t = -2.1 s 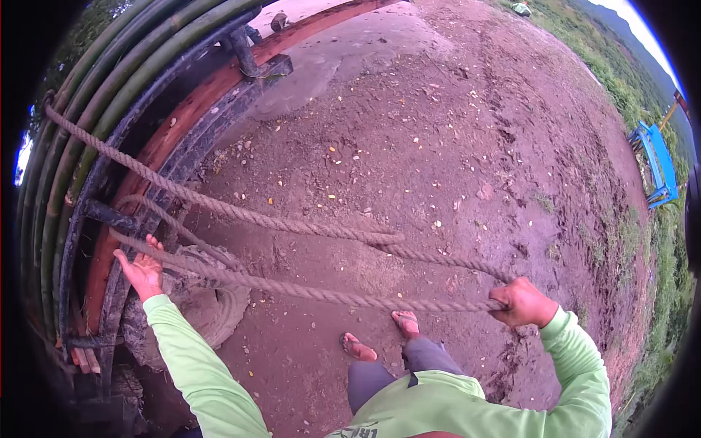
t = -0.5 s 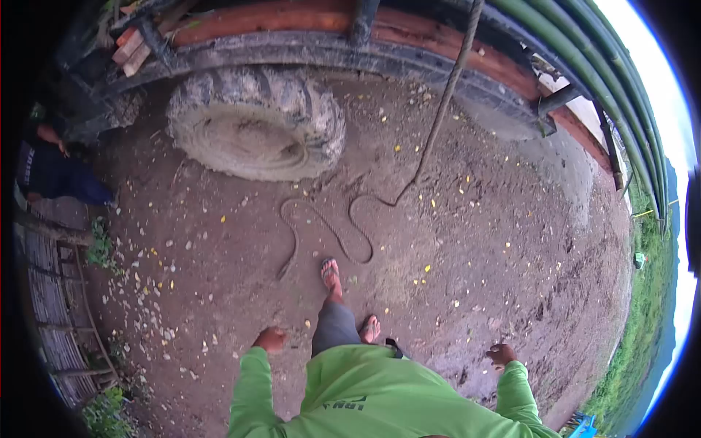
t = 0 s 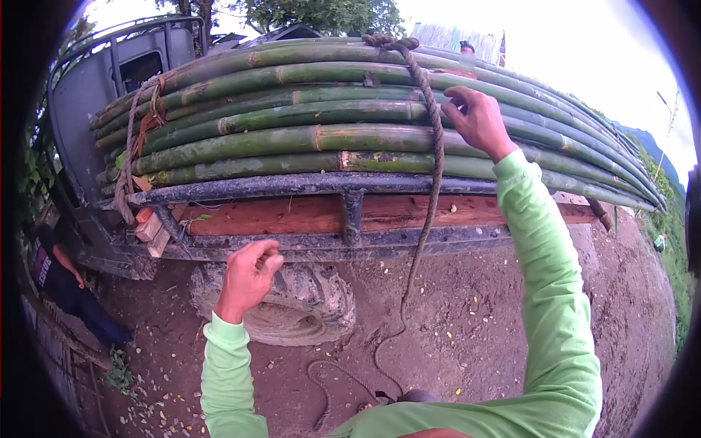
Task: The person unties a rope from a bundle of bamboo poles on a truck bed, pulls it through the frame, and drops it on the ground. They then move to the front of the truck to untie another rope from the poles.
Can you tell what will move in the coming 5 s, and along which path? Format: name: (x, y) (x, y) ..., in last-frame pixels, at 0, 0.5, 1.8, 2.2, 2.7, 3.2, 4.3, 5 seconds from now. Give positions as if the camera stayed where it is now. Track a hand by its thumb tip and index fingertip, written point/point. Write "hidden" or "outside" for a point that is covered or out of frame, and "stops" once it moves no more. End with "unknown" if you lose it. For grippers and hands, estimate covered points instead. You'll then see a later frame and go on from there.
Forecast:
long thick brown rope: (437, 175) (425, 81) (480, 71) (477, 62) (486, 65) (469, 60) (465, 65) (467, 66)
left hand: (280, 259)/(276, 244) (374, 32)/(368, 26) (458, 37)/(459, 35) (447, 11)/(444, 4) (459, 21)/(451, 20) (457, 17)/(451, 12) (454, 29)/(438, 36) (437, 52)/(430, 31)
right hand: (445, 105)/(449, 96) (416, 36)/(414, 28) (486, 58)/(484, 51) (472, 36)/(479, 34) (465, 25)/(470, 21) (469, 35)/(467, 42) (465, 48)/(454, 26) (474, 50)/(464, 32)

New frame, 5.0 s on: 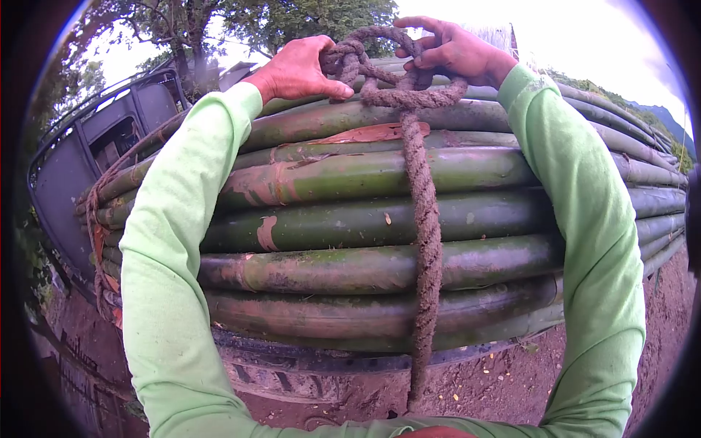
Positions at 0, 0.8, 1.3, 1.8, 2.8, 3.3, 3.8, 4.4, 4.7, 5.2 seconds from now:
long thick brown rope: (410, 103) (386, 84) (387, 89) (377, 94) (417, 270) (298, 377) (322, 428) (283, 428) (289, 420) outside
left hand: (342, 91)/(330, 50) (326, 53)/(333, 24) (345, 32)/(347, 35) (334, 44)/(319, 38) (206, 80)/(257, 67) (130, 271)/(195, 243) outside/(189, 426) (217, 355)/(191, 311) (260, 418)/(238, 402) unknown
right hand: (419, 63)/(395, 29) (355, 28)/(357, 24) (370, 28)/(363, 22) (348, 44)/(347, 25) outside (369, 405)/(355, 367) (367, 344)/(355, 325) outside outside (173, 325)/(185, 290)

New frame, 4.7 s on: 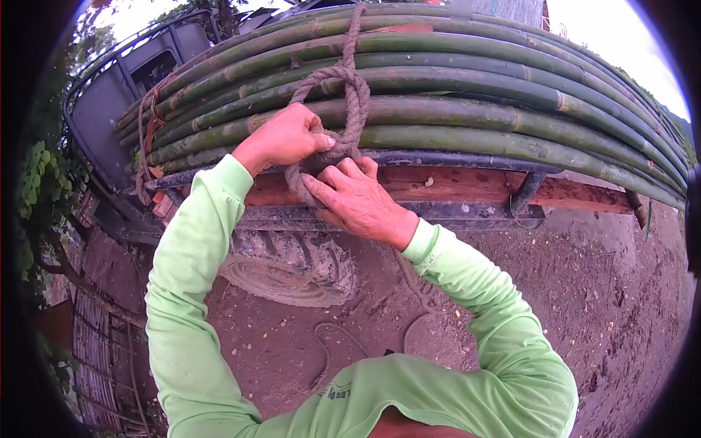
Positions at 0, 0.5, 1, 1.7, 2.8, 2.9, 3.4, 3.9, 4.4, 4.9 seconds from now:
long thick brown rope: (348, 137) (346, 81) (299, 235) (238, 315) (346, 436) outside outside outside outside outside
left hand: (328, 140)/(311, 140) outside unknown
right hand: (327, 211)/(312, 185) (329, 37)/(334, 32) (93, 50)/(91, 41) (266, 306)/(241, 313) outside outside outside/(486, 437) outside/(442, 431) outside (377, 421)/(366, 419)

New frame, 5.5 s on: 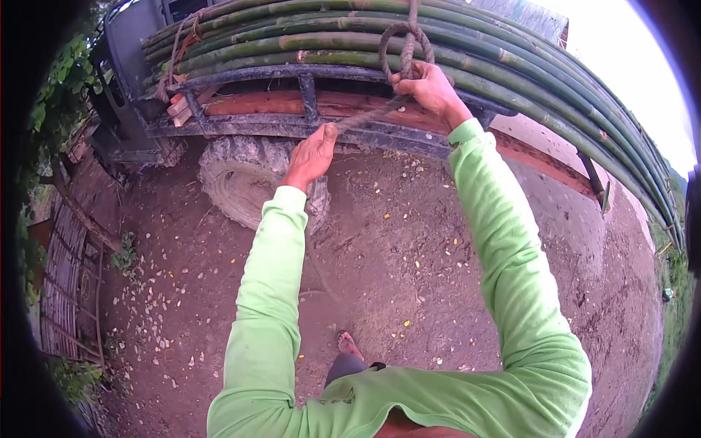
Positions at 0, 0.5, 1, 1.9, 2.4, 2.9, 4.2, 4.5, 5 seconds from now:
long thick brown rope: (405, 71) (393, 34) (397, 45) (419, 66) (422, 73) (414, 88) (417, 76) (391, 67) (384, 115)
left hand: (331, 125)/(332, 128) (380, 41)/(377, 53) (381, 19)/(388, 30) (419, 47)/(423, 50) (412, 63)/(417, 64) (416, 71)/(417, 74) (388, 80)/(377, 83) (369, 72)/(357, 66) (350, 181)/(347, 176)
right hand: (397, 83)/(398, 76) (402, 60)/(395, 39) (420, 16)/(415, 8) (430, 71)/(436, 64) (598, 29)/(602, 23) (416, 91)/(421, 85) (474, 67)/(477, 63) (534, 87)/(533, 94) (467, 301)/(470, 300)

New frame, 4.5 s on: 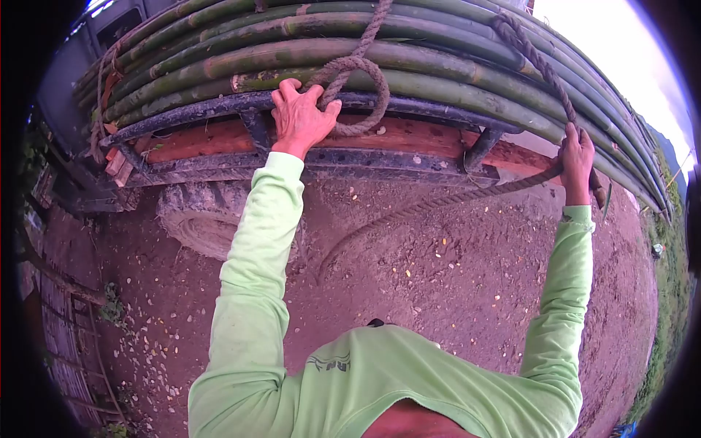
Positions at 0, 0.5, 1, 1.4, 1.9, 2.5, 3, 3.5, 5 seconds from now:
long thick brown rope: (372, 99) (364, 161) (364, 161) (364, 161) (364, 161) (364, 161) (364, 161) (364, 161) hidden
left hand: (338, 105)/(318, 95) (329, 243)/(324, 234) (279, 427)/(280, 436) (275, 423)/(278, 426) (181, 409)/(183, 413) (97, 271)/(99, 270) (84, 153)/(84, 149) (93, 141)/(90, 146) (95, 141)/(89, 143)
right hand: (570, 123)/(566, 130) (469, 326)/(472, 323) (445, 334)/(440, 327) (342, 336)/(342, 329) (212, 317)/(209, 303) (97, 174)/(86, 165) (96, 158)/(89, 148) (97, 150)/(96, 137) (101, 140)/(104, 133)

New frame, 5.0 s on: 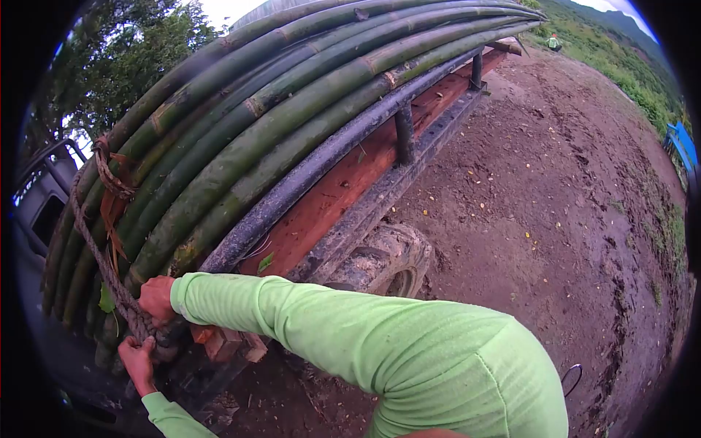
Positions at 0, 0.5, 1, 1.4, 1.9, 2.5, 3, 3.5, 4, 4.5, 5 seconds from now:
thick brown rope: (131, 310) (130, 310) (135, 308) (138, 306) (138, 300) (137, 312) (134, 307) (134, 307) (134, 307) (124, 269) (128, 271)
left hand: (147, 337)/(139, 347) (143, 335)/(142, 346) (144, 330)/(140, 334) (144, 330)/(143, 339) (143, 329)/(138, 335) (152, 345)/(131, 338) outside outside (173, 404)/(171, 392) (79, 233)/(84, 247) (78, 216)/(95, 221)
right hand: (163, 322)/(158, 309) (167, 335)/(162, 325) (162, 334)/(147, 310) (145, 318)/(141, 304) (156, 313)/(143, 297) (169, 326)/(136, 311) (401, 319)/(389, 306) (522, 352)/(522, 342) (564, 331)/(555, 328) (480, 325)/(481, 315) (434, 284)/(430, 270)

